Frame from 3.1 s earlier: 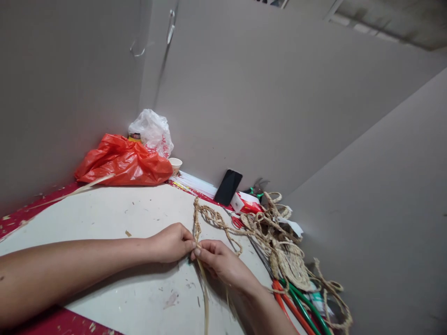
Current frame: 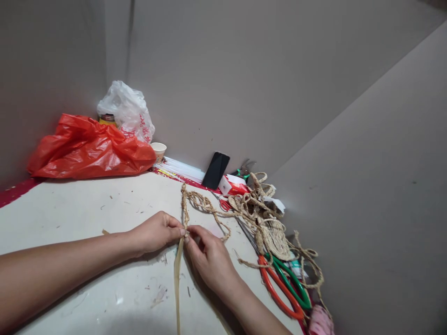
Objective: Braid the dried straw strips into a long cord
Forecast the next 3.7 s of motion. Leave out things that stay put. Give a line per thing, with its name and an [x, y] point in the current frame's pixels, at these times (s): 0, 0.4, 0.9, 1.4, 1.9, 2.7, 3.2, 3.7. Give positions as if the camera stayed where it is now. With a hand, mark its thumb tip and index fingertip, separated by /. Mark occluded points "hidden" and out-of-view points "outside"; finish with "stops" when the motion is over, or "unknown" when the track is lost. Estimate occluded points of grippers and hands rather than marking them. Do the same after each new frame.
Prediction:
flat dried straw strip: [177, 277] [180, 275] [220, 283] [201, 286] [196, 284] [167, 287] [150, 288] [151, 278]
left hand: [189, 233]/[184, 244] [189, 233]/[185, 246] [185, 234]/[179, 248] [186, 236]/[179, 244] [184, 240]/[181, 250] [184, 244]/[175, 249] [184, 242]/[176, 246] [192, 230]/[177, 240]
right hand: [188, 236]/[184, 232] [190, 234]/[189, 247] [189, 236]/[194, 250] [185, 240]/[185, 258] [184, 238]/[181, 257] [184, 251]/[184, 258] [170, 268]/[170, 265] [187, 227]/[182, 231]

